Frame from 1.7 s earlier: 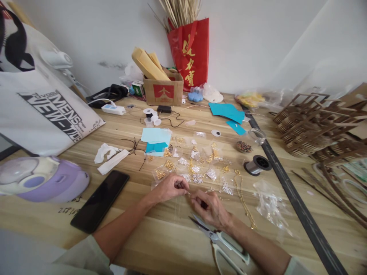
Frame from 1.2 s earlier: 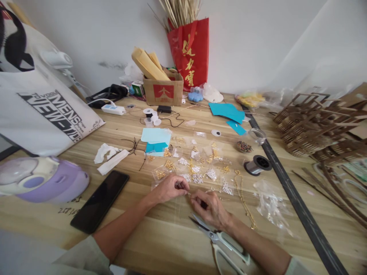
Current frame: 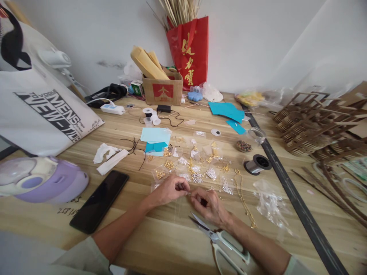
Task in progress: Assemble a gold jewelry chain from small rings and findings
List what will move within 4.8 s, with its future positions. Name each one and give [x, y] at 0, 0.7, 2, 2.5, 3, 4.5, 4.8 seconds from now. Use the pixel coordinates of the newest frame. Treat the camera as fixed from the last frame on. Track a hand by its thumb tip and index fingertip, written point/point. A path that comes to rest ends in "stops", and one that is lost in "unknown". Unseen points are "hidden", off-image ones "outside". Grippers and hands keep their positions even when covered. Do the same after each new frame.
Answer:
right hand: [192, 200]/[192, 203] [192, 199]/[191, 202] [191, 198]/[190, 200] [190, 198]/[190, 198] [192, 195]/[190, 195] [194, 190]/[194, 195] [193, 190]/[193, 195]

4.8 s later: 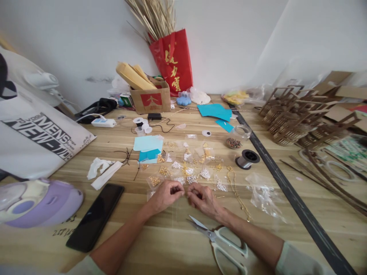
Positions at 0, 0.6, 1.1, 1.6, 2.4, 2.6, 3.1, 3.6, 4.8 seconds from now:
left hand: [184, 193]/[183, 197] [182, 184]/[183, 187] [211, 188]/[211, 192] [217, 190]/[215, 193] [211, 179]/[213, 183] [200, 173]/[199, 173] [185, 189]/[183, 188] [186, 192]/[185, 189] [188, 195]/[187, 193]
right hand: [187, 193]/[188, 198] [188, 201]/[187, 206] [188, 208]/[184, 206] [189, 209]/[185, 207] [188, 204]/[185, 205] [191, 195]/[190, 199] stops

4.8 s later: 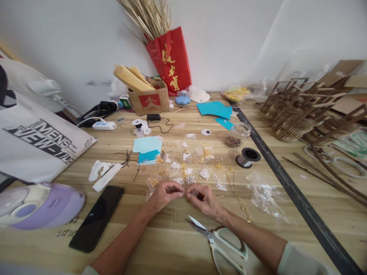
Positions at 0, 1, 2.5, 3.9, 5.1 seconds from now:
left hand: [185, 196]/[185, 194] [185, 196]/[182, 197] [181, 192]/[181, 196] [175, 195]/[176, 198] [170, 195]/[170, 199]
right hand: [186, 195]/[187, 199] [186, 196]/[186, 200] [188, 191]/[189, 201] [193, 194]/[191, 197] [200, 201]/[196, 205]

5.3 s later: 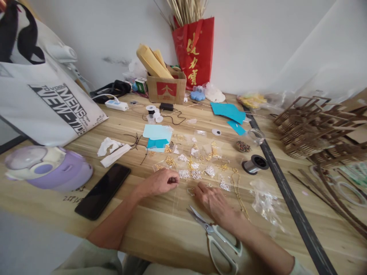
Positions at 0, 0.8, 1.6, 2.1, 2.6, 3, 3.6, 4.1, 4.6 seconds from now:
short thin gold chain piece: [191, 192] [191, 191] [191, 191] [188, 189] [188, 189] [188, 190] [191, 189] [194, 189] [199, 187]
left hand: [176, 185]/[176, 188] [170, 185]/[172, 189] [167, 184]/[168, 189] [167, 185]/[168, 190] [168, 185]/[169, 191] [175, 186]/[177, 190] [190, 193]/[187, 191] stops
right hand: [206, 197]/[197, 197] [204, 194]/[200, 196] [203, 196]/[197, 197] [197, 193]/[197, 197] [195, 192]/[193, 197] [194, 191]/[194, 197] [194, 188]/[190, 189] [197, 185]/[197, 189] [206, 189]/[205, 185]

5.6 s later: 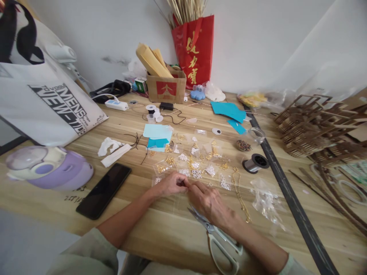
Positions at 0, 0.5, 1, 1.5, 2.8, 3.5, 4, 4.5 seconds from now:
left hand: [190, 192]/[188, 191] [181, 186]/[182, 190] [180, 187]/[181, 192] [183, 189]/[184, 194] stops
right hand: [195, 194]/[184, 185] [193, 190]/[191, 193] [189, 192]/[185, 195] [192, 191]/[193, 193] stops

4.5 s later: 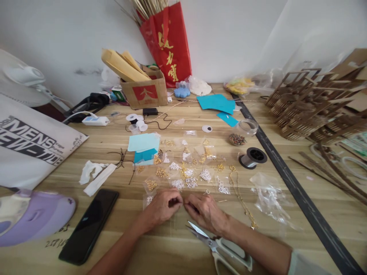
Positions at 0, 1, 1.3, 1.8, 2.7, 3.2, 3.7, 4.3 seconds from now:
left hand: [178, 203]/[180, 208] [180, 203]/[182, 207] [179, 203]/[181, 207] [179, 203]/[180, 207] [175, 193]/[174, 197] [174, 192]/[174, 196] [175, 192]/[175, 197] [178, 177]/[181, 179]

